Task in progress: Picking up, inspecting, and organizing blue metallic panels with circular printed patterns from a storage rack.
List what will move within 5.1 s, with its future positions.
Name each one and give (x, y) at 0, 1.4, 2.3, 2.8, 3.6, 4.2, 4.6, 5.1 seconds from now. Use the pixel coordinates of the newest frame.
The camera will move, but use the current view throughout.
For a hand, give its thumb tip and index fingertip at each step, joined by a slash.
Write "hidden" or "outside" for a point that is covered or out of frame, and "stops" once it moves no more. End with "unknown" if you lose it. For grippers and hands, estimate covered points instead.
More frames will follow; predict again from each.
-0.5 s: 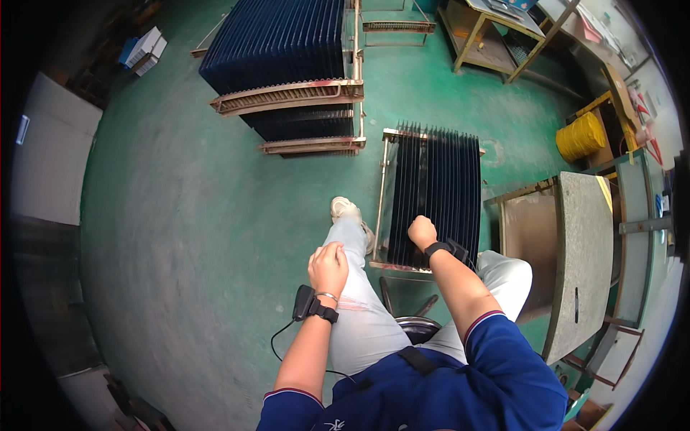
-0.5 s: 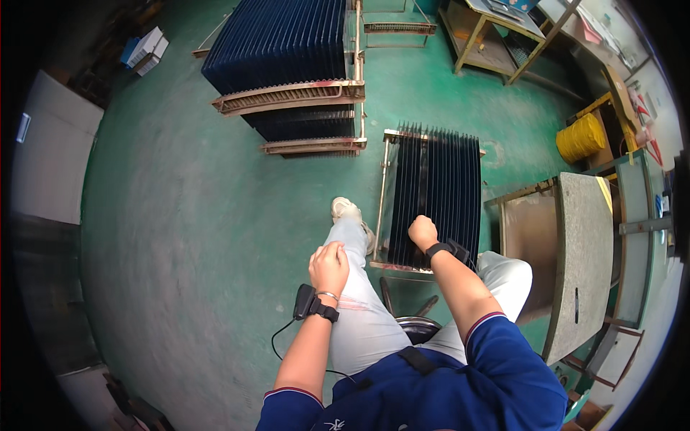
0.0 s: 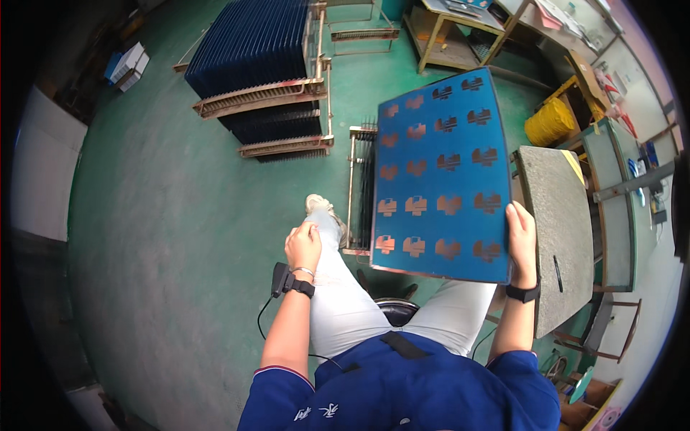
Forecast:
blue panel with copper patterns: (438, 176) (459, 216) (419, 219) (414, 231) (440, 276) (455, 254) (450, 251) (436, 244)
left hand: (313, 229)/(314, 226) (360, 253)/(364, 229) (277, 253)/(283, 245) (277, 261)/(285, 257) (306, 257)/(302, 250) (301, 257)/(301, 239) (300, 255)/(299, 235) (315, 255)/(325, 242)
right hand: (510, 207)/(500, 210) (560, 264)/(557, 250) (540, 262)/(525, 263) (535, 249)/(529, 243) (563, 249)/(551, 231) (566, 250)/(547, 227) (557, 247)/(542, 225) (525, 270)/(510, 251)

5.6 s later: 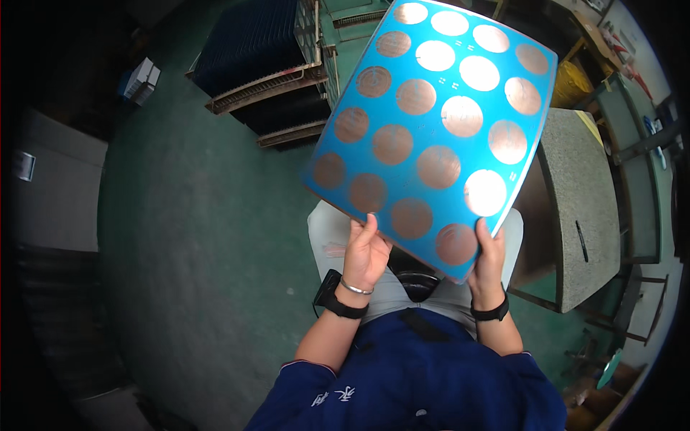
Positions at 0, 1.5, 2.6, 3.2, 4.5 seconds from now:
blue panel with copper patterns: (437, 124) (407, 149) hidden hidden hidden
blue panel with copper patterns: hidden hidden hidden (417, 142) (462, 145)
left hand: (367, 214)/(372, 200) (336, 209)/(336, 209) (337, 209)/(337, 209) (336, 207)/(337, 206) (320, 233)/(344, 207)
right hand: (485, 222)/(479, 200) (417, 188)/(422, 169) (396, 201)/(402, 189) (467, 167)/(463, 161) (548, 205)/(541, 188)

